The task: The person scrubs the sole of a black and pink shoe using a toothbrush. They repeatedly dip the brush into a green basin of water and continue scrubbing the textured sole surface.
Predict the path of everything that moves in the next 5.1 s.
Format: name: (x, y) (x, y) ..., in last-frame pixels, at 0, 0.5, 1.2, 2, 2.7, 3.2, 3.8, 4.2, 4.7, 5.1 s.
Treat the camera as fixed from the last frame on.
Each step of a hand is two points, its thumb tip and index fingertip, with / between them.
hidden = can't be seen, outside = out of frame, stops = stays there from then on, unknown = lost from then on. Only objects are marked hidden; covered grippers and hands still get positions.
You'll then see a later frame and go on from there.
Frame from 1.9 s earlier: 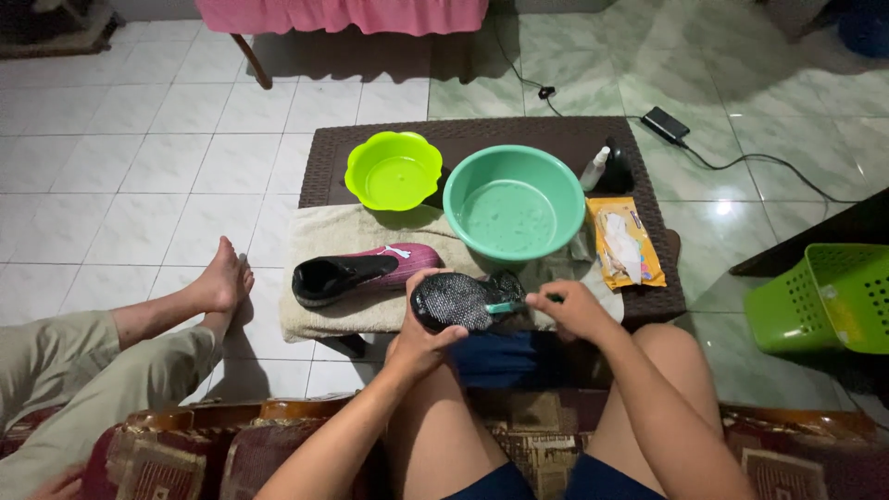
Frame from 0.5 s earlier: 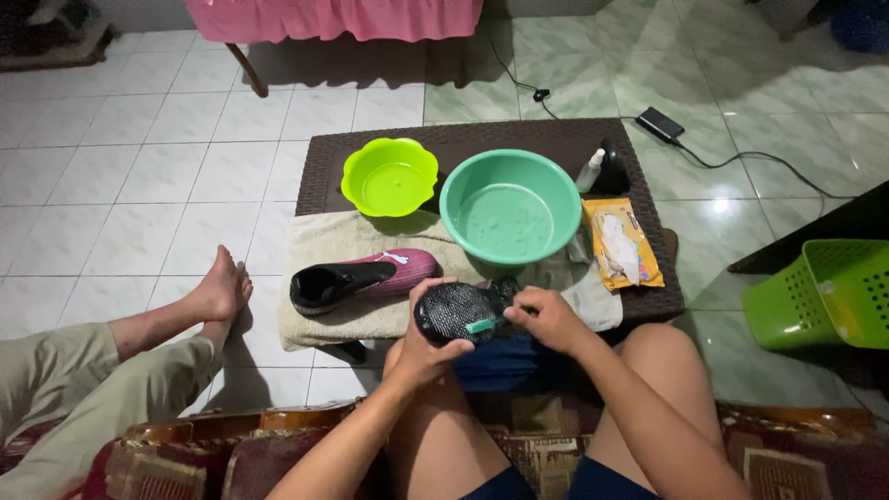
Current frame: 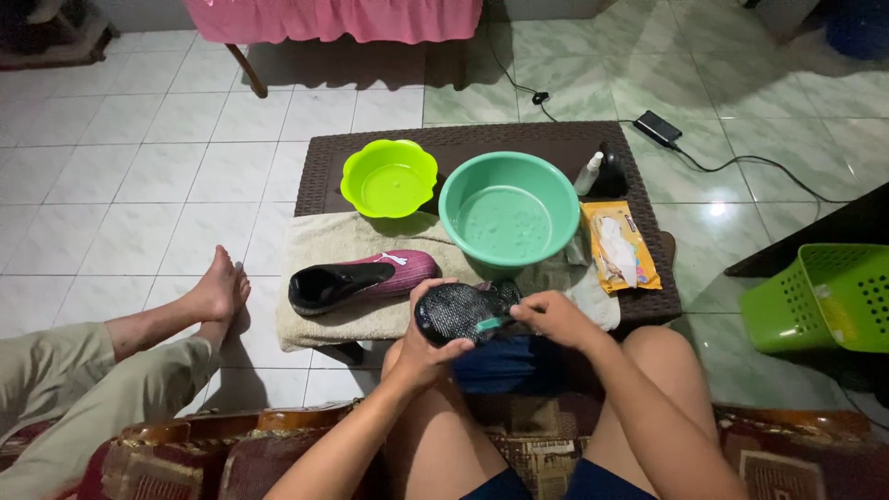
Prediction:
black and pink shoe: (463, 311) (459, 314) (461, 317) (459, 311) (445, 303) (435, 300) stops
green toothbrush: (508, 319) (496, 321) (494, 307) (513, 290) (506, 216) (517, 222) (486, 291) (484, 299) (504, 302) (490, 298)
left hand: (477, 347)/(437, 282) (469, 355)/(433, 281) (475, 360)/(443, 284) (464, 347)/(431, 279) (466, 324)/(432, 288) (408, 279)/(385, 273) (403, 287)/(382, 279) (412, 289)/(381, 282) (420, 289)/(382, 279) (422, 289)/(389, 280)
right hand: (508, 307)/(537, 328) (499, 310)/(523, 328) (498, 294)/(520, 315) (527, 283)/(556, 313) (527, 228)/(523, 218) (529, 226)/(538, 231) (502, 297)/(510, 316) (495, 324)/(492, 342) (519, 322)/(510, 350) (502, 326)/(492, 348)

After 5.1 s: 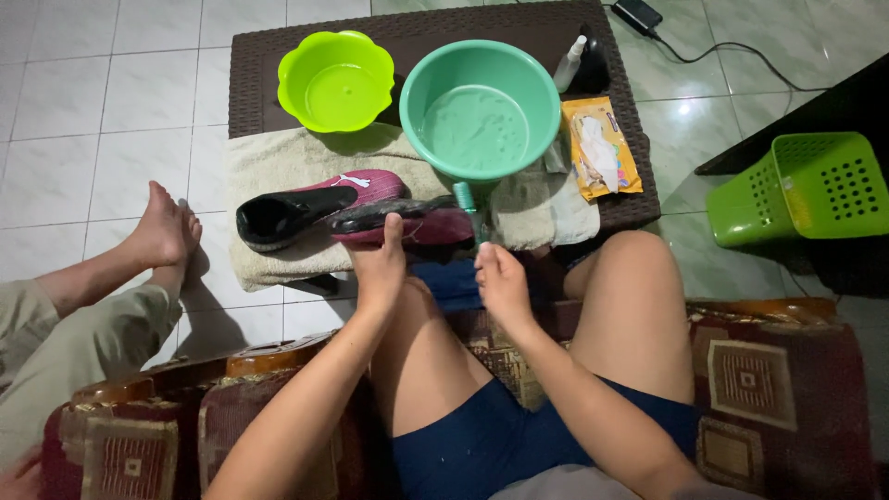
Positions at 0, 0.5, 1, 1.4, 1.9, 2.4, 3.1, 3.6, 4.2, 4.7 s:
black and pink shoe: (411, 225) (411, 224) (416, 222) (415, 218) (420, 218) (428, 219) (421, 219) (429, 221) stops
green toothbrush: (474, 217) (466, 218) (446, 226) (447, 229) (453, 223) (498, 218) (480, 218) (505, 223) (487, 113) (482, 144)
left hand: (399, 213)/(359, 204) (384, 217)/(362, 210) (399, 219)/(369, 195) (378, 206)/(357, 205) (386, 215)/(365, 206) (412, 222)/(379, 196) (407, 224)/(379, 197) (412, 232)/(382, 195) (418, 228)/(383, 202) (421, 231)/(385, 204)
right hand: (488, 245)/(479, 269) (484, 244)/(477, 273) (463, 256)/(458, 281) (460, 264)/(454, 281) (466, 250)/(456, 275) (510, 242)/(499, 268) (495, 245)/(492, 277) (512, 249)/(507, 276) (508, 131)/(511, 119) (501, 144)/(502, 153)

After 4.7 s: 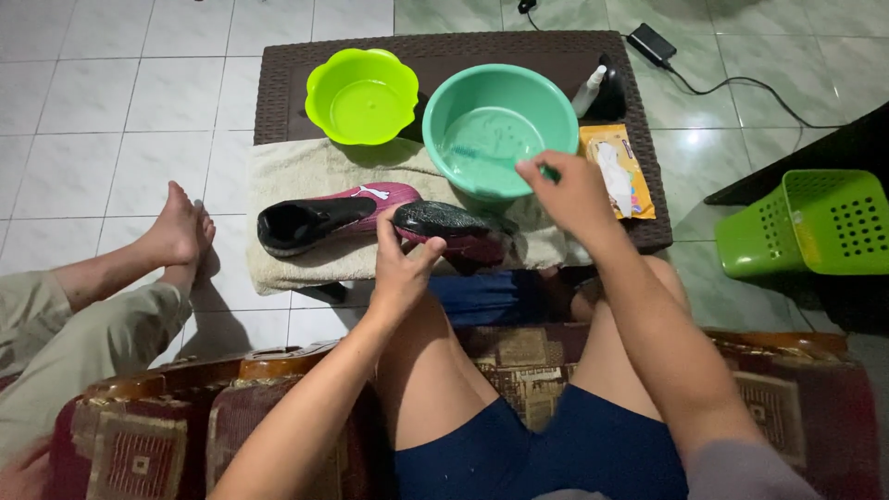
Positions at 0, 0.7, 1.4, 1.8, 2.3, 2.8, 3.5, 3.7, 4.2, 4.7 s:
black and pink shoe: (450, 232) (472, 233) (453, 233) (440, 227) (454, 245) (442, 250) stops
green toothbrush: (504, 162) (479, 196) (496, 225) (479, 234) (482, 241) (505, 222) (512, 220) (479, 240) (507, 231) (490, 239)
left hand: (441, 241)/(407, 214) (479, 258)/(438, 206) (464, 263)/(413, 195) (445, 260)/(398, 189) (475, 280)/(408, 202) (466, 280)/(412, 209) (464, 280)/(408, 213) (462, 283)/(406, 211) (459, 279)/(407, 216) (468, 288)/(418, 220)
right hand: (522, 163)/(522, 172) (496, 188)/(519, 196) (518, 227)/(526, 251) (501, 240)/(503, 270) (505, 247)/(501, 267) (527, 226)/(525, 246) (531, 225)/(538, 241) (498, 238)/(501, 254) (526, 230)/(530, 247) (513, 237)/(524, 259)

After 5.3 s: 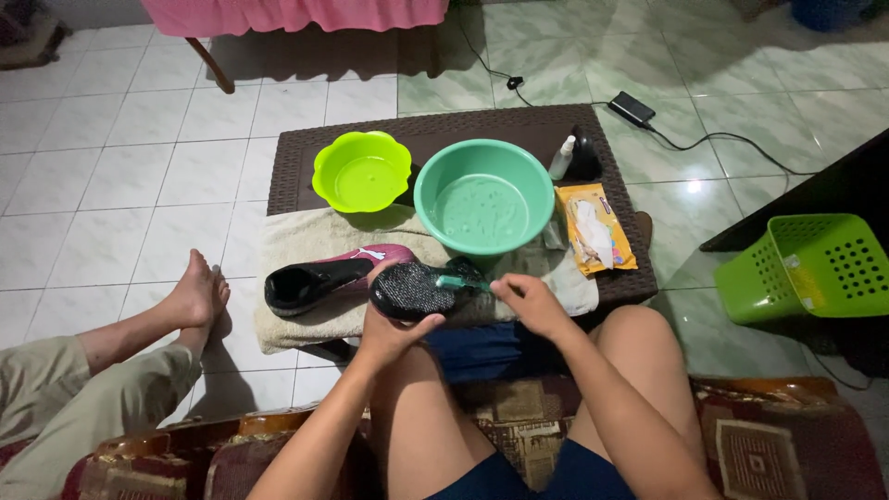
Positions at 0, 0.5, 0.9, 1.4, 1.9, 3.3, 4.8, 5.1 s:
green toothbrush: (474, 285) (502, 265) (490, 210) (484, 214) (485, 271) (508, 275) (478, 279) (482, 288)
left hand: (442, 317)/(397, 259) (442, 320)/(394, 259) (440, 319)/(394, 258) (440, 321)/(395, 261) (441, 329)/(401, 260) (432, 318)/(393, 255) (427, 310)/(382, 254) (427, 313)/(378, 262)
right hand: (491, 281)/(501, 302) (520, 270)/(525, 277) (516, 226)/(501, 211) (514, 233)/(497, 216) (506, 275)/(499, 273) (532, 288)/(530, 295) (500, 294)/(500, 303) (503, 306)/(500, 326)

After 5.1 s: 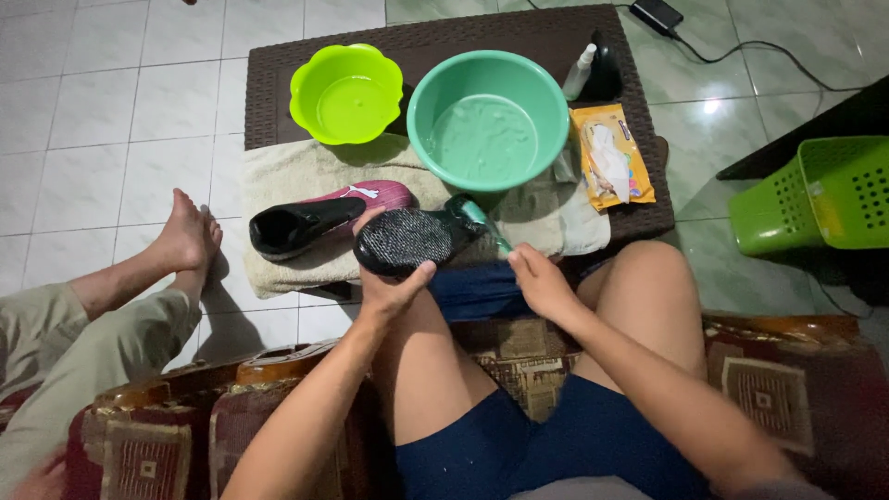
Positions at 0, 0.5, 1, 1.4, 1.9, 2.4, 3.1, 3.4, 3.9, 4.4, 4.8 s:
black and pink shoe: (417, 239) (426, 247) (418, 242) (424, 247) (431, 252) (426, 254) (431, 251) (431, 253) stops
green toothbrush: (492, 231) (489, 250) (502, 238) (497, 236) (492, 244) (489, 142) (479, 222) (469, 232) (480, 226) (470, 232) (483, 224)
left hand: (434, 264)/(377, 209) (440, 278)/(385, 216) (436, 271)/(381, 213) (439, 284)/(397, 215) (442, 295)/(409, 217) (439, 292)/(400, 217) (455, 290)/(413, 216) (455, 297)/(420, 219) stops
right hand: (514, 250)/(511, 271) (511, 279)/(508, 297) (520, 268)/(514, 284) (514, 263)/(506, 277) (509, 273)/(507, 276) (515, 146)/(510, 144) (487, 215)/(509, 237) (472, 221)/(504, 243) (487, 215)/(518, 243) (479, 219)/(509, 253) (496, 217)/(532, 244)

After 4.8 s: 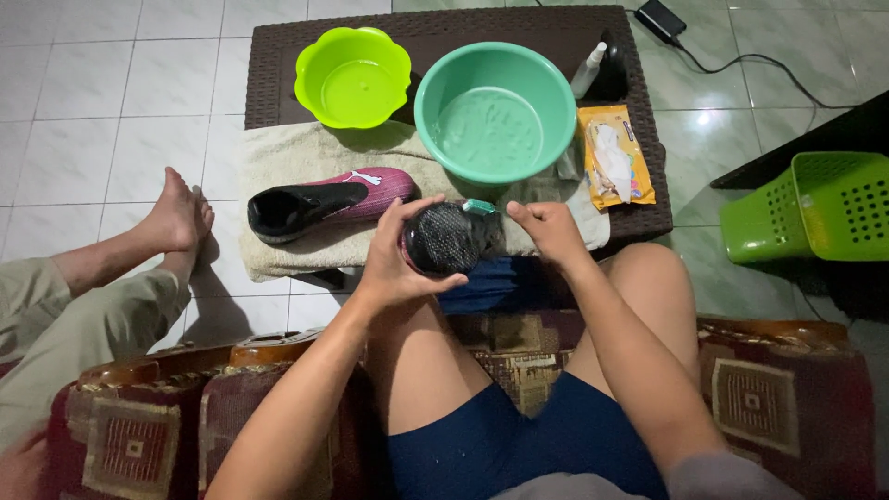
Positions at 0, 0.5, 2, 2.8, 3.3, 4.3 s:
black and pink shoe: (450, 237) (457, 240) (444, 230) (436, 220) (436, 218) (445, 232)
green toothbrush: (495, 210) (488, 215) (483, 238) (490, 229) (494, 219) (474, 218)
left hand: (466, 282)/(435, 201) (475, 288)/(446, 207) (463, 274)/(426, 197) (456, 262)/(406, 183) (456, 262)/(405, 183) (468, 275)/(414, 184)
right hand: (508, 204)/(542, 232) (499, 205)/(527, 240) (496, 227)/(512, 253) (502, 217)/(520, 253) (509, 217)/(528, 254) (489, 215)/(513, 254)

